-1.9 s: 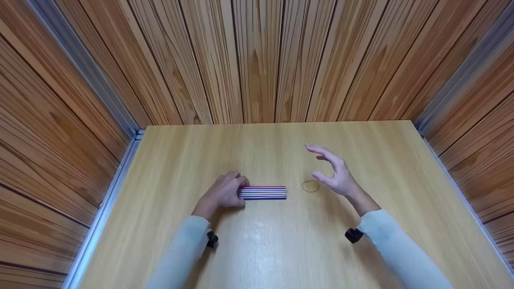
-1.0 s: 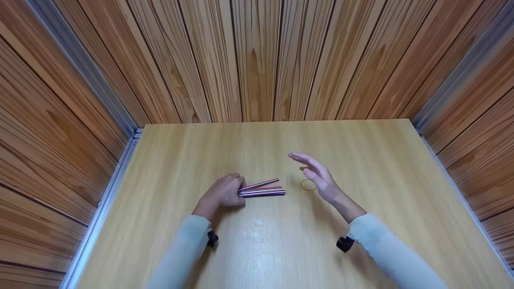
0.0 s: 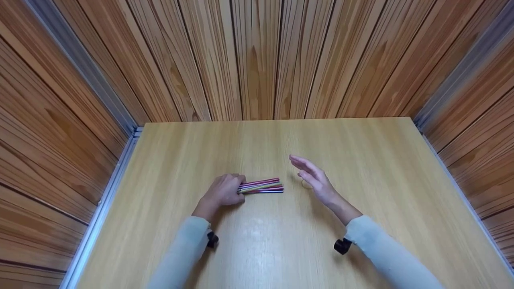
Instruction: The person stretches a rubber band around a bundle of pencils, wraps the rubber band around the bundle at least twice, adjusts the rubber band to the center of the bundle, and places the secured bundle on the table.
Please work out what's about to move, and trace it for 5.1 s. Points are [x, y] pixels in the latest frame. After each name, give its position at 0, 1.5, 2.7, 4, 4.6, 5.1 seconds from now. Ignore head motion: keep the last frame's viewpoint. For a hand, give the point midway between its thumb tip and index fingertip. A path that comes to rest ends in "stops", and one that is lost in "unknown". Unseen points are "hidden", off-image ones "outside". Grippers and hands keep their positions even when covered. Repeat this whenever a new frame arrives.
bundle of colored pencils: [255, 187] [255, 176] [262, 167] [252, 166] stops
left hand: [248, 192] [247, 182] [253, 174] [244, 173] stops
right hand: [300, 165] [298, 168] [293, 172] [310, 160] [307, 179] [312, 191]

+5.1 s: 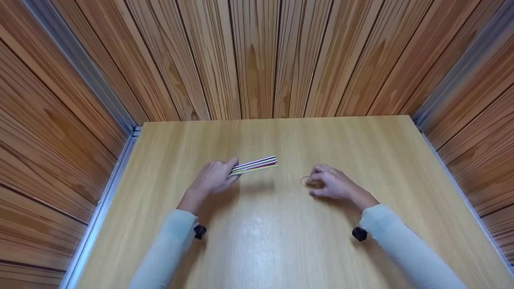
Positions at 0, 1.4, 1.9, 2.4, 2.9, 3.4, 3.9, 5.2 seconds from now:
bundle of colored pencils: [249, 166] [247, 167] [247, 167] [247, 168] [247, 166] [247, 166] [251, 163] [270, 169]
tan rubber band: [308, 181] [308, 181] [308, 168] [306, 171] [302, 174] [302, 173] [308, 171] [286, 167]
left hand: [242, 173] [240, 174] [240, 174] [240, 174] [240, 173] [240, 173] [242, 169] [260, 173]
right hand: [311, 189] [314, 182] [316, 169] [310, 169] [305, 175] [301, 174] [302, 170] [285, 168]

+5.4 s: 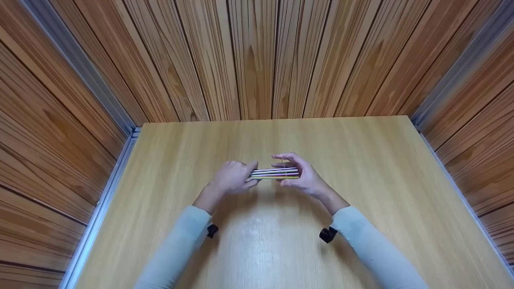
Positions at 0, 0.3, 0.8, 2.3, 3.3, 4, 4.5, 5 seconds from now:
bundle of colored pencils: [269, 173] [269, 175] [269, 178] [263, 178] [256, 160] [259, 151] [258, 150] [260, 157]
tan rubber band: [284, 170] [283, 171] [280, 174] [276, 174] [271, 171] [281, 160] [286, 161] [292, 159]
left hand: [261, 176] [264, 179] [265, 183] [258, 186] [252, 170] [257, 163] [256, 161] [253, 165]
right hand: [281, 170] [280, 170] [277, 177] [272, 178] [270, 188] [281, 171] [291, 158] [292, 155]

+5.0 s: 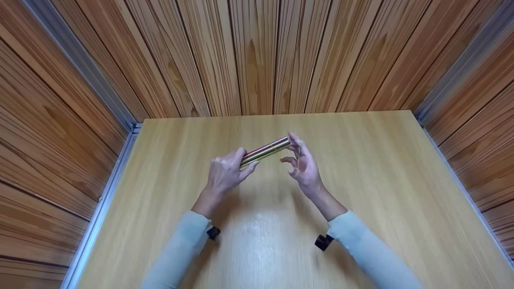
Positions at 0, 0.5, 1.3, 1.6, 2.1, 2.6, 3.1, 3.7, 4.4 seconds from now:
bundle of colored pencils: [262, 153] [265, 164] [265, 173] [265, 175] [267, 171] [258, 149] [261, 146] [263, 144] [264, 150]
tan rubber band: [294, 155] [290, 160] [284, 171] [278, 174] [281, 169] [275, 158] [278, 153] [292, 143] [292, 147]
left hand: [254, 161] [257, 168] [259, 177] [260, 179] [261, 178] [253, 160] [259, 159] [263, 155] [255, 157]
right hand: [293, 150] [282, 159] [278, 171] [278, 172] [279, 169] [276, 180] [278, 170] [298, 146] [295, 145]

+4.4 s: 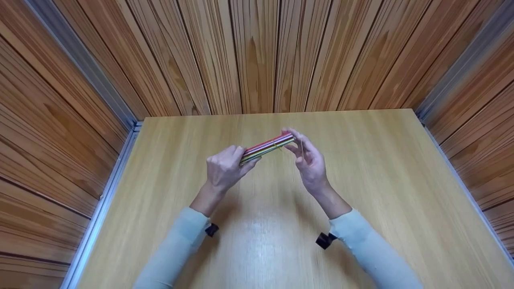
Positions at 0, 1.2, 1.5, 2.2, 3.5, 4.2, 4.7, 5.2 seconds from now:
bundle of colored pencils: [264, 149] [263, 159] [263, 160] [268, 158] [274, 160] stops
tan rubber band: [292, 145] [280, 156] [280, 157] [285, 156] [287, 159] stops
left hand: [255, 156] [256, 163] [257, 165] [259, 162] [264, 162] stops
right hand: [296, 143] [285, 157] [285, 159] [290, 158] stops

